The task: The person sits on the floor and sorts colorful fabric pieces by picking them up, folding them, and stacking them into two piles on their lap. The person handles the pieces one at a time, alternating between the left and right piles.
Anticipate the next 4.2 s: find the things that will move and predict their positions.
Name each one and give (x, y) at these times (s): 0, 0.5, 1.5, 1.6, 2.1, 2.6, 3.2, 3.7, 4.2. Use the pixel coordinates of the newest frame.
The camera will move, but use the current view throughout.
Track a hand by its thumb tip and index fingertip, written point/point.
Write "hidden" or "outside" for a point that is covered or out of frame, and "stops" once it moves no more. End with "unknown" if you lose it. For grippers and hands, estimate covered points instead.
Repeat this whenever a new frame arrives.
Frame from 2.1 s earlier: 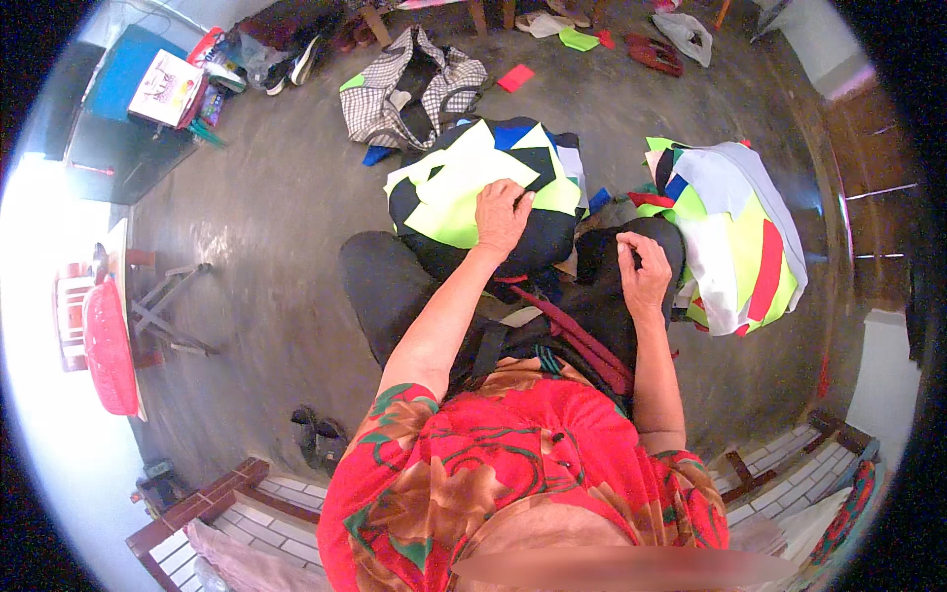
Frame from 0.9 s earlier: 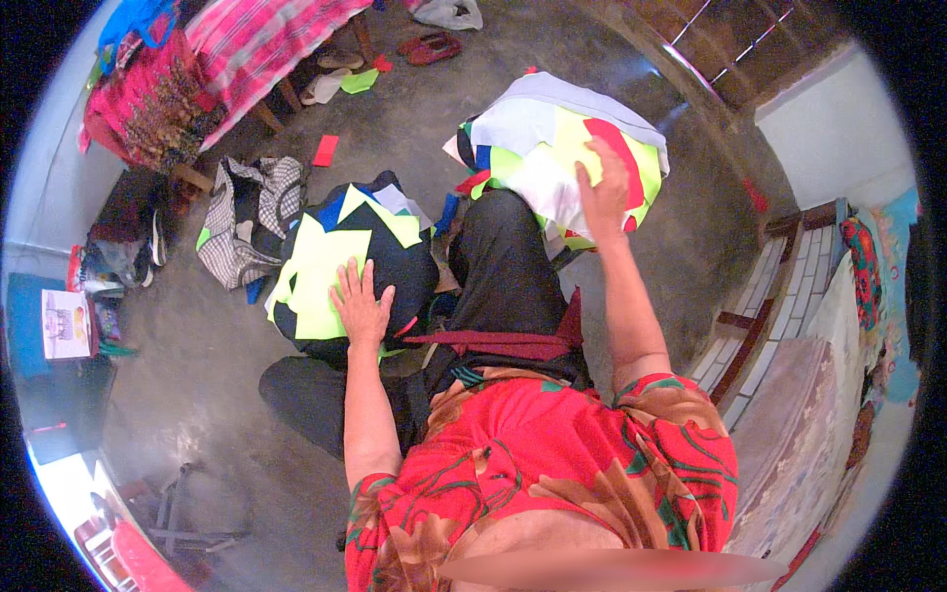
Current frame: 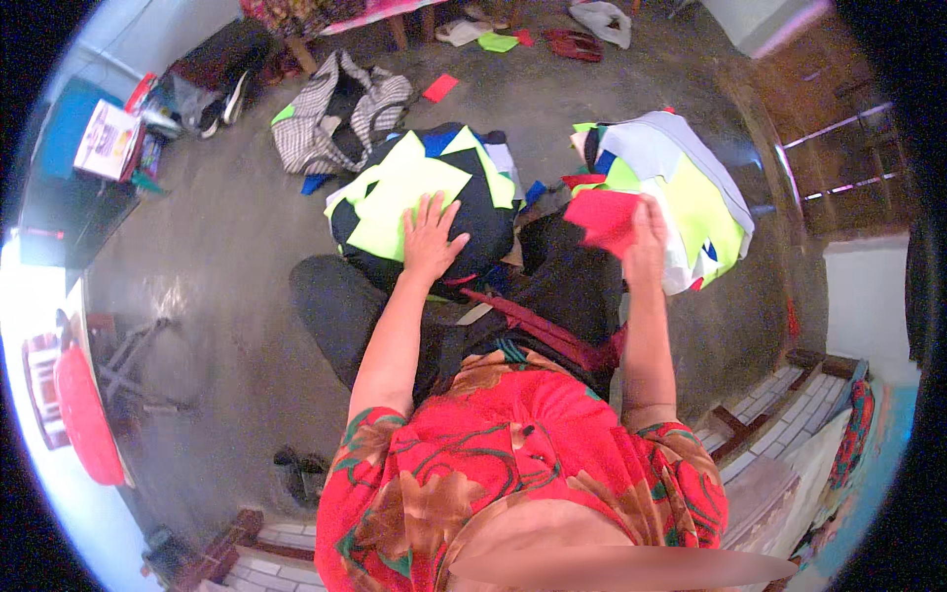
red fabric piece: (604, 218) (515, 242) (503, 232) (498, 219) (487, 169) (474, 162) stops
left hand: (465, 235)/(455, 202) (482, 228)/(491, 217) (478, 208)/(475, 217) (477, 190)/(471, 199) (473, 139)/(465, 136) (460, 204)/(455, 177) (451, 238)/(443, 206) stops
right hand: (640, 206)/(633, 198) (530, 210)/(520, 214) (519, 216)/(517, 214) (518, 218)/(520, 211) (515, 221)/(516, 209) (504, 223)/(504, 213) (505, 224)/(502, 216) (685, 160)/(696, 149) (686, 155)/(690, 154)

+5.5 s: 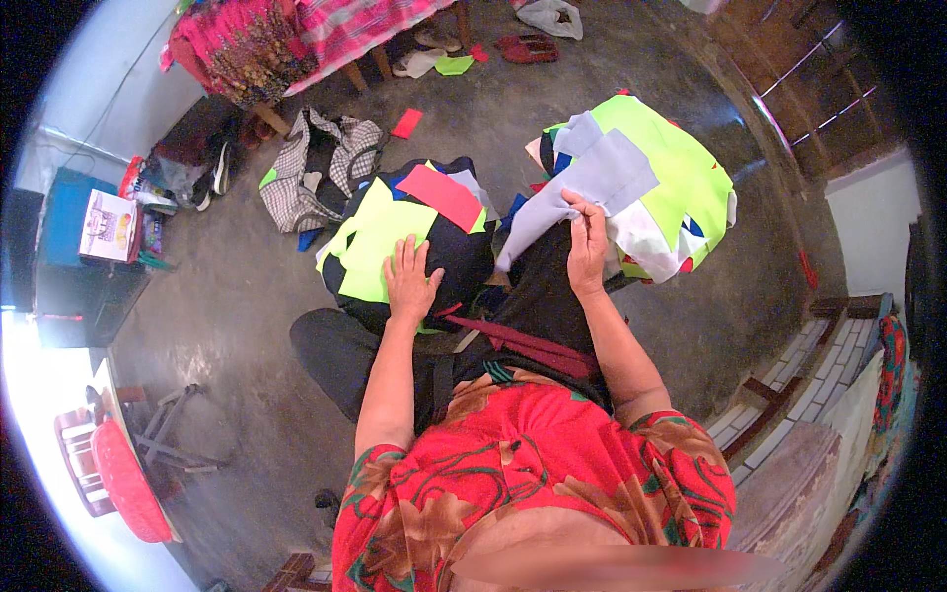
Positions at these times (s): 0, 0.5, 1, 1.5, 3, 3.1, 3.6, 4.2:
long gray fabric strip: (577, 188) (569, 189) (551, 213) (499, 237) (388, 197) (387, 194) (377, 206) (377, 206)
small gray fabric piece: (577, 135) (577, 135) (577, 135) (577, 135) (577, 135) (577, 135) (549, 140) (435, 247)
left hand: (439, 271)/(423, 242) (509, 272)/(485, 227) (509, 271)/(513, 261) (462, 274)/(469, 244) (336, 265)/(328, 248) (349, 274)/(342, 256) (365, 284)/(354, 265) (394, 264)/(391, 254)
right hand: (577, 215)/(572, 206) (574, 212)/(567, 204) (582, 206)/(600, 188) (556, 179)/(575, 162) (471, 239)/(469, 228) (474, 226)/(470, 214) (571, 149)/(564, 138) (465, 212)/(457, 208)

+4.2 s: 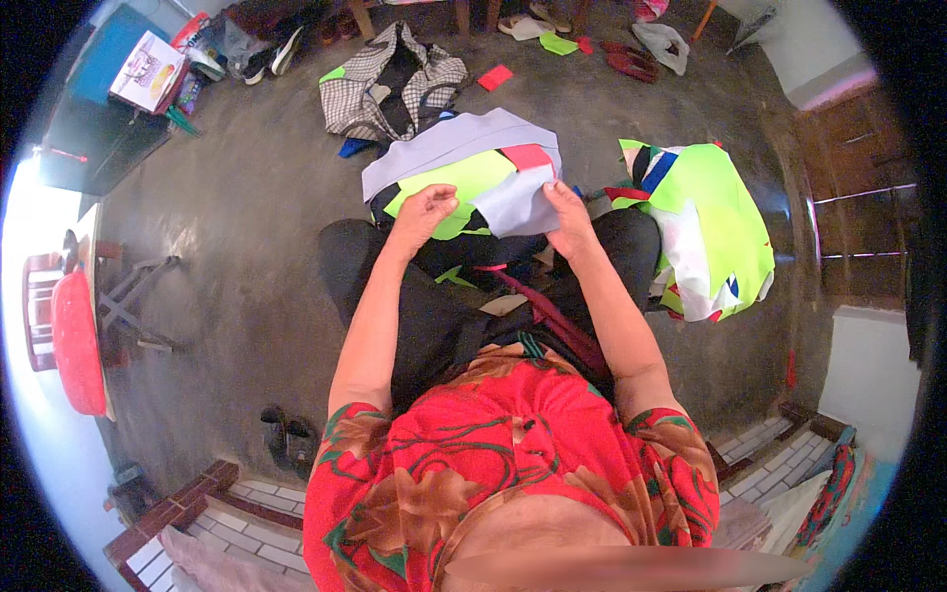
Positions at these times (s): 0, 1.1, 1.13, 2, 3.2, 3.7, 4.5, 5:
small gray fabric piece: (516, 203) (524, 169) stops
rounded neon yellow fabric piece: (722, 210) (722, 210) (722, 210) (719, 194) (494, 224) (485, 226) (514, 225) (514, 225)
left hand: (454, 203)/(452, 193) (439, 208)/(435, 197) (439, 208)/(436, 197) (442, 206)/(439, 194) (451, 219)/(446, 199) (440, 222)/(444, 203) (428, 223)/(431, 202) (428, 224)/(428, 202)
right hand: (546, 183)/(538, 176) (624, 193)/(637, 159) (637, 195)/(651, 159) (687, 194)/(687, 179) (559, 194)/(553, 190) (525, 212)/(534, 180) (544, 202)/(562, 164) (676, 222)/(708, 215)

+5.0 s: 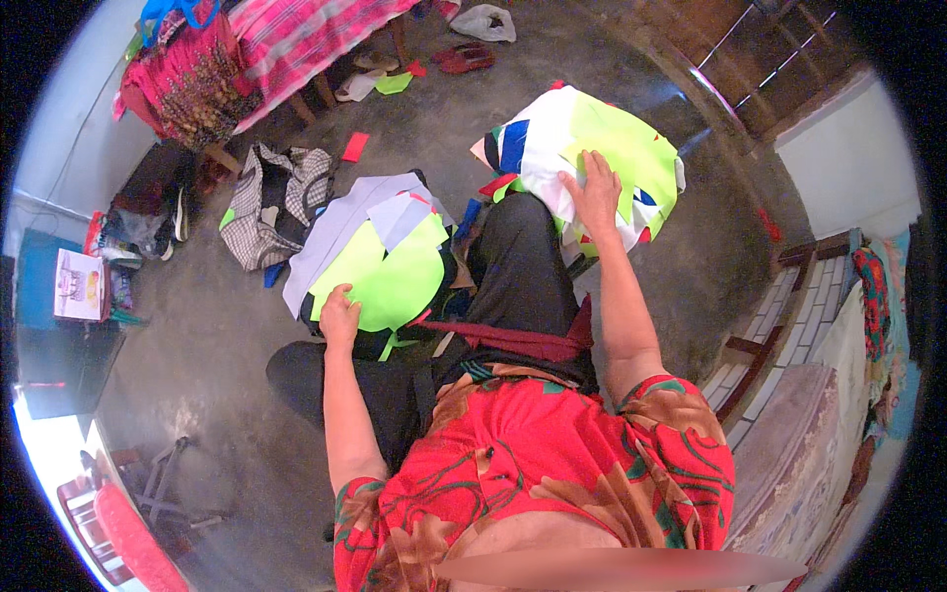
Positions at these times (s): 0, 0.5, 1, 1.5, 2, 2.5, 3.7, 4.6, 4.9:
pointed neon yellow fabric piece: (611, 152) (609, 154) (594, 154) (386, 300) (366, 291) (349, 302) (345, 285) stops
left hand: (357, 308)/(348, 289) (354, 307)/(345, 292) (351, 313)/(343, 300) (395, 318)/(410, 304) (353, 302)/(335, 282) (342, 319)/(312, 302) (368, 320)/(333, 295) stops
right hand: (561, 179)/(587, 153) (567, 169)/(583, 156) (587, 150)/(588, 146) (435, 256)/(421, 250) (429, 270)/(422, 258) (431, 277)/(425, 267) (446, 257)/(437, 243) (610, 137)/(615, 129) (609, 109)/(610, 107)

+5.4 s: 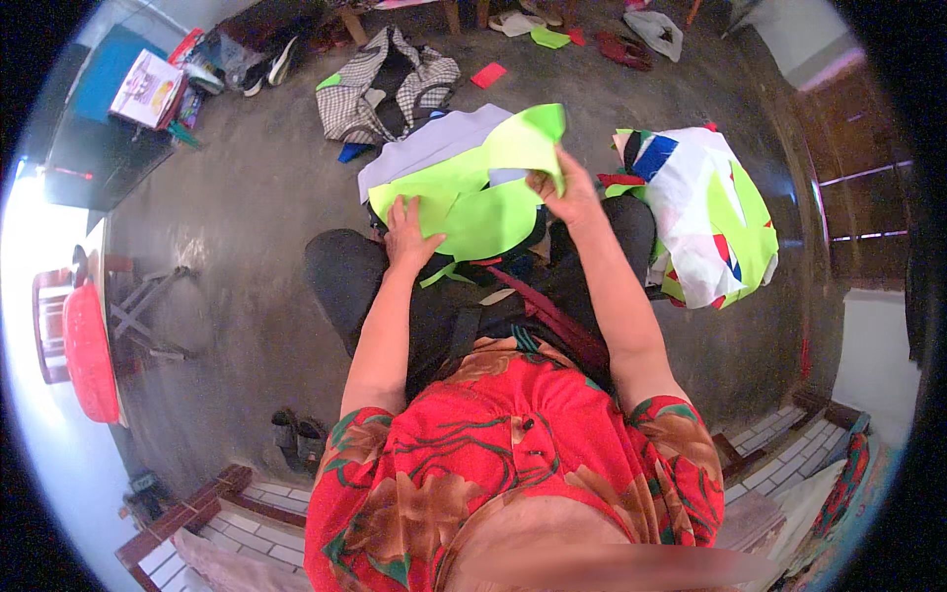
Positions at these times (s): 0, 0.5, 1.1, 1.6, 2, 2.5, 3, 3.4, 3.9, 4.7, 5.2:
neon yellow fabric strip: (525, 141) (504, 162) (489, 163) (489, 163) (489, 163) (489, 163) (489, 163) hidden hidden hidden hidden
curved neon yellow fabric piece: (729, 215) (729, 215) (729, 215) (729, 215) (725, 203) (735, 175) (521, 141) (479, 183) stops
right hand: (559, 149)/(542, 147) (523, 173)/(530, 150) (496, 207)/(497, 170) (620, 171)/(632, 143) (730, 196)/(743, 195) (751, 170)/(746, 164) (551, 138)/(540, 124) (527, 176)/(530, 160) (485, 223)/(482, 189) (707, 225)/(722, 206) (693, 230)/(710, 227)

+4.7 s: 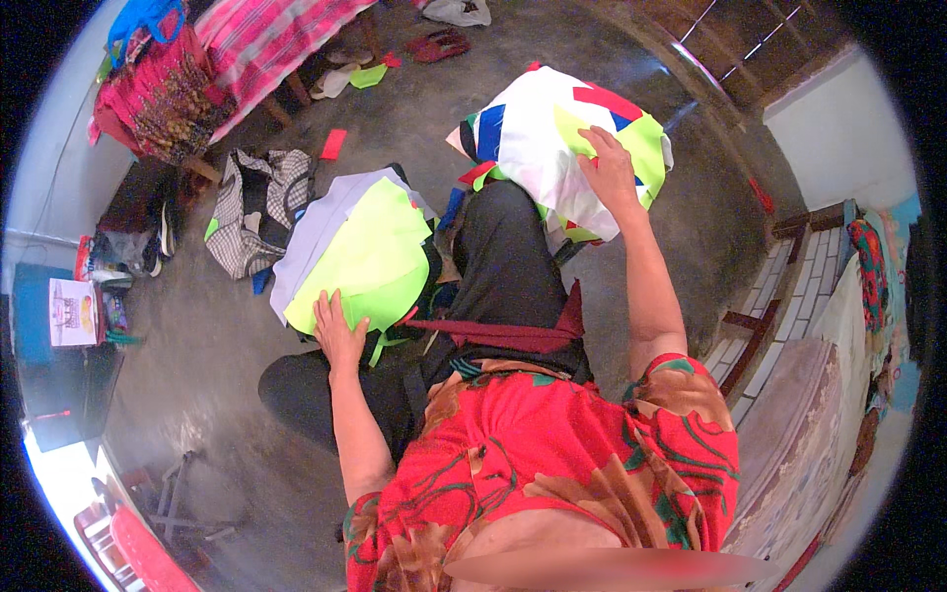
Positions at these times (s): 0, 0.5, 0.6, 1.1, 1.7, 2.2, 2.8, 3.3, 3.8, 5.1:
white fabric piece: (542, 151) (541, 144) (540, 142) (515, 133) (394, 283) (410, 326) (327, 228) (335, 249) stops
left hand: (364, 323)/(335, 292) (364, 323)/(335, 292) (364, 322)/(337, 292) (365, 320)/(337, 291) (372, 303)/(336, 278) (341, 304)/(330, 295) (279, 309)/(273, 298) (333, 313)/(316, 306) (331, 316)/(324, 311) (307, 293)/(301, 293)
right hand: (577, 158)/(580, 131) (569, 170)/(583, 157) (571, 166)/(582, 158) (519, 157)/(525, 152) (426, 259)/(424, 252) (411, 276)/(406, 278) (389, 150)/(386, 139) (406, 256)/(395, 228) (408, 256)/(401, 237) (402, 241)/(402, 231)

